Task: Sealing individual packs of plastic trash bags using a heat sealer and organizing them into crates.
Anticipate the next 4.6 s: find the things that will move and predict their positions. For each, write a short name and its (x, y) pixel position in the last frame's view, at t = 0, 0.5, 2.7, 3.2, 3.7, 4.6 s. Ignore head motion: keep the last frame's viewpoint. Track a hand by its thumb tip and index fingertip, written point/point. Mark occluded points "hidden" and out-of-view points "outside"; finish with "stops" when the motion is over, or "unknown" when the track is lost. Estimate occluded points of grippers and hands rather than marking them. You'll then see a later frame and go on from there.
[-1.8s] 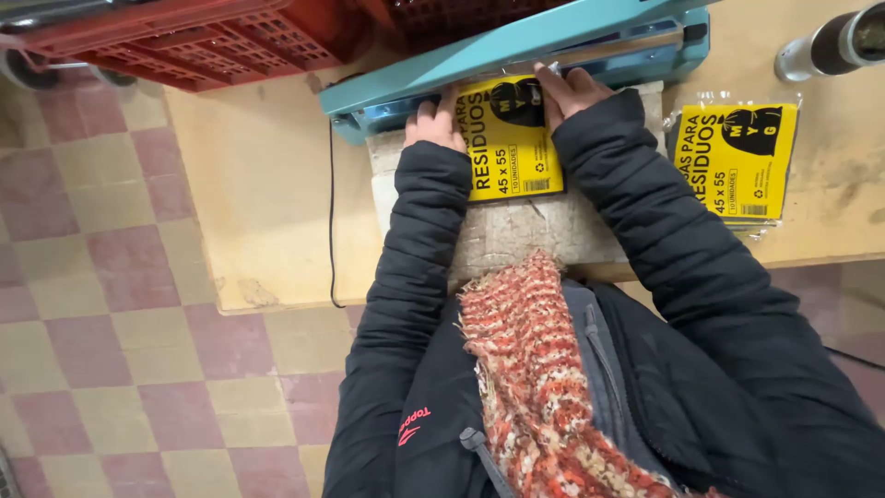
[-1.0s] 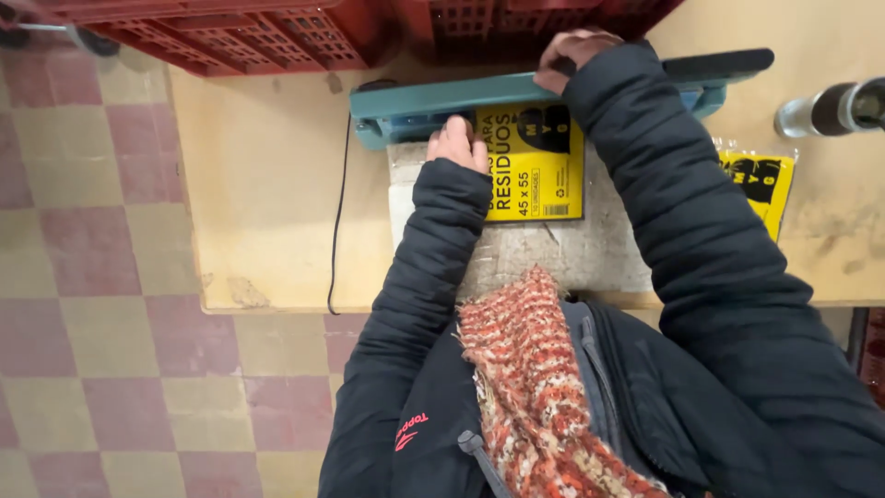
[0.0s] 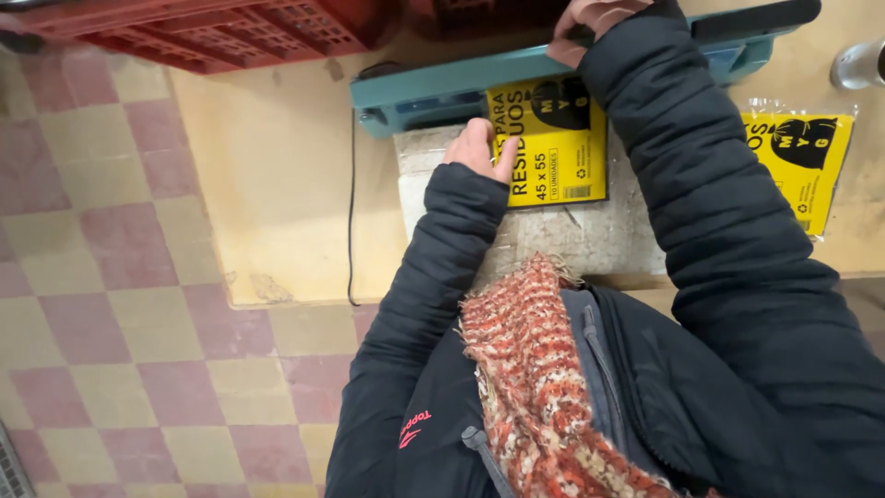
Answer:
teal heat sealer arm: (581, 58) (592, 26) stops
yellow trash bag pack: (548, 141) (558, 139) (778, 145) stops
stack of yellow trash bag packs: hidden hidden outside outside outside (278, 73)
left hand: (514, 141)/(490, 135) (505, 143)/(497, 138) outside outside outside (330, 99)/(317, 60)
right hand: (553, 46)/(566, 35) (600, 59)/(606, 52) unknown

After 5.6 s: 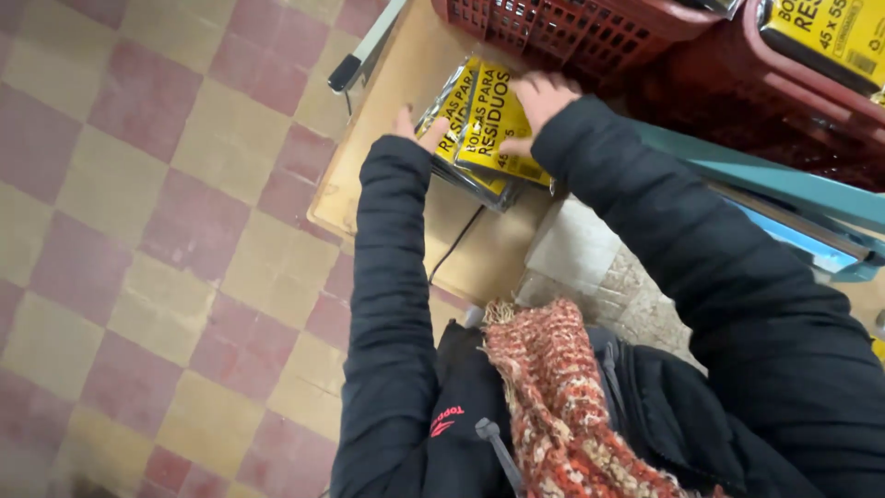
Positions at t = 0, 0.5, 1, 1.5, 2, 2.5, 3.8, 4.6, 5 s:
teal heat sealer arm: (767, 177) (767, 177) (767, 177) (767, 177) (767, 177) (849, 125) (729, 130) (764, 127) (827, 142)
yellow trash bag pack: (509, 122) (512, 120) (612, 209) (640, 223) (644, 197) (646, 192) (678, 176) (678, 176) (650, 197)
yellow trash bag pack: hidden (464, 100) (464, 100) (464, 100) (464, 100) (464, 100) (409, 92) (425, 81) (483, 112)
stack of yellow trash bag packs: (484, 138) (469, 105) stops
left hand: (435, 124)/(399, 111) (440, 130)/(412, 111) (565, 209)/(574, 185) (595, 174)/(599, 174) (592, 142)/(577, 136) (586, 139)/(571, 139) (371, 59)/(355, 61) (373, 42)/(365, 46) (415, 102)/(411, 104)
right hand: (504, 158)/(514, 90) (531, 168)/(521, 155) (614, 280)/(623, 264) (681, 213)/(681, 205) (697, 163)/(699, 163) (718, 130)/(732, 135) (668, 124)/(683, 117) (724, 93)/(727, 90) (669, 183)/(693, 183)

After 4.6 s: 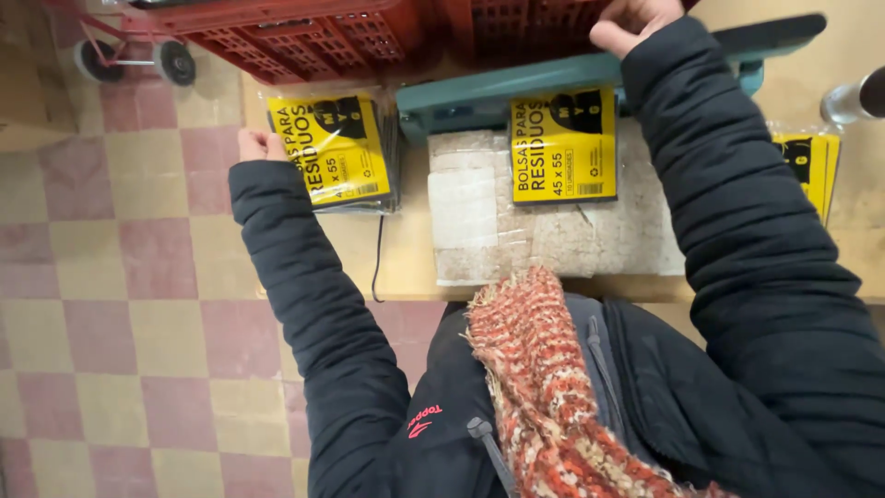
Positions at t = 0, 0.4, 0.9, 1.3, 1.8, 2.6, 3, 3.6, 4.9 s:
teal heat sealer arm: (608, 69) (645, 74) (645, 74) (645, 74) (645, 74) (596, 72) (584, 67) (591, 75) (240, 80)
yellow trash bag pack: (564, 144) (573, 163) (704, 195) (784, 182) stops
yellow trash bag pack: (329, 148) (348, 176) (493, 222) (581, 216) (553, 158) (555, 147) (552, 138) (556, 137) (617, 254)
left hand: (273, 138)/(269, 143) (288, 192)/(286, 195) (418, 224)/(416, 222) (504, 210)/(503, 211) (496, 139)/(488, 141) (500, 134)/(494, 135) (503, 135)/(495, 135) (516, 143)/(503, 132) (555, 220)/(555, 211)
right hand: (593, 33)/(597, 29) (591, 138)/(621, 125) (733, 176)/(759, 157) (666, 206)/(676, 170) (592, 117)/(613, 96) (569, 68)/(580, 55) (566, 71)/(579, 58) (569, 71)/(582, 58) (637, 213)/(631, 212)

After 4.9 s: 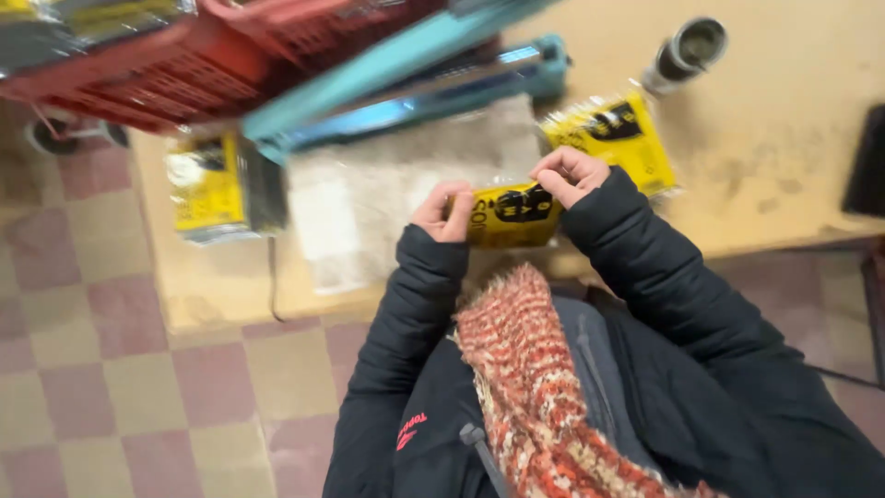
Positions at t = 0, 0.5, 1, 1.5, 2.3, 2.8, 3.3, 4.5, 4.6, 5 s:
yellow trash bag pack: (512, 214) (480, 213) hidden hidden hidden hidden hidden hidden hidden hidden
stack of yellow trash bag packs: (613, 148) (613, 148) (492, 175) (511, 213) (538, 221) (543, 210) hidden (683, 278) (686, 277) (710, 274)
left hand: (467, 200)/(466, 192) (442, 191)/(437, 187) (502, 249)/(497, 244) (500, 228)/(480, 213) (515, 285)/(466, 202) (525, 258)/(493, 191) (591, 243)/(563, 191) (613, 270)/(595, 175) (640, 279)/(607, 178) (669, 272)/(644, 171)
right hand: (541, 177)/(537, 178) (467, 207)/(459, 178) (470, 132)/(478, 105) (516, 199)/(507, 175) (548, 274)/(528, 229) (553, 245)/(545, 214) unknown

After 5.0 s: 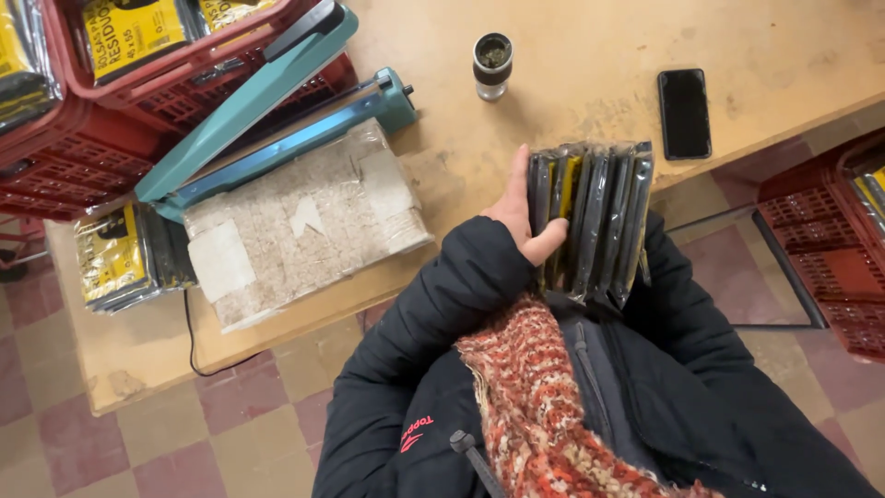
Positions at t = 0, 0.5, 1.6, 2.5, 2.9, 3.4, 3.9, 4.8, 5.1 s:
yellow trash bag pack: (111, 253) (111, 253) (111, 253) (111, 253) (111, 253) (111, 253) (111, 253) (111, 253) (235, 213)
stack of yellow trash bag packs: (592, 223) (601, 224) (599, 189) (509, 187) (509, 160) (445, 53) outside stops
left hand: (558, 225)/(521, 144) (578, 224)/(540, 144) (627, 202)/(544, 133) (499, 183)/(456, 184) (490, 171)/(472, 158) (438, 71)/(431, 83) (492, 111)/(476, 118) (206, 215)/(182, 220) (206, 210)/(197, 212)

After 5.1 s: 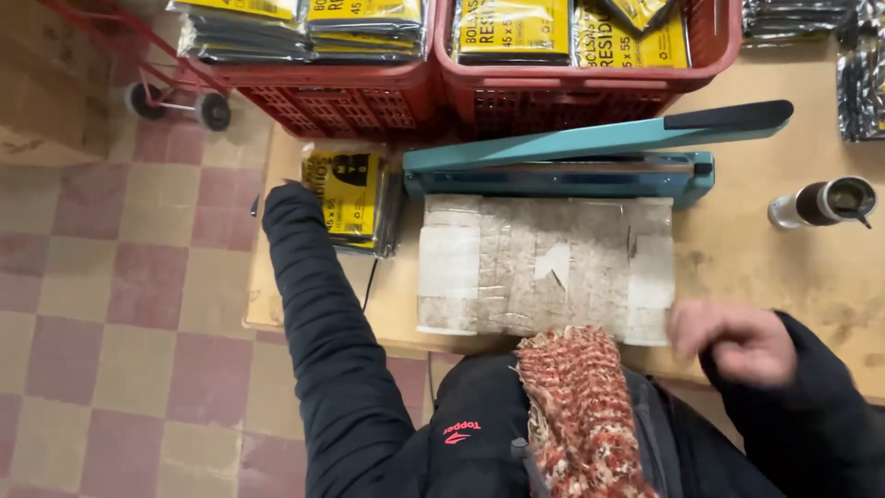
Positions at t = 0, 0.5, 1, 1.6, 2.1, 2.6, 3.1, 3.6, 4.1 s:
teal heat sealer arm: (597, 138) (597, 138) (597, 138) (597, 138) (597, 138) (597, 138) (597, 138) (597, 138) (530, 146)
yellow trash bag pack: (342, 194) (451, 255) (583, 271) (583, 271) (583, 271) (532, 264) (493, 276) (499, 267) (486, 225)
mate cup with straw: (824, 203) (824, 203) (848, 214) outside outside outside (767, 223) (723, 178) (737, 165)
left hand: (304, 173)/(294, 172) (365, 267)/(353, 257) (609, 347)/(612, 319) (616, 418)/(616, 417) (518, 376)/(515, 383) (449, 244)/(430, 237) (419, 240)/(408, 240) (438, 235)/(432, 238) (443, 201)/(435, 202)
right hand: (723, 348)/(699, 354) (730, 234)/(797, 217) (741, 222)/(791, 200) outside outside outside (725, 239)/(789, 208) (707, 200)/(757, 179) (548, 143)/(564, 133)

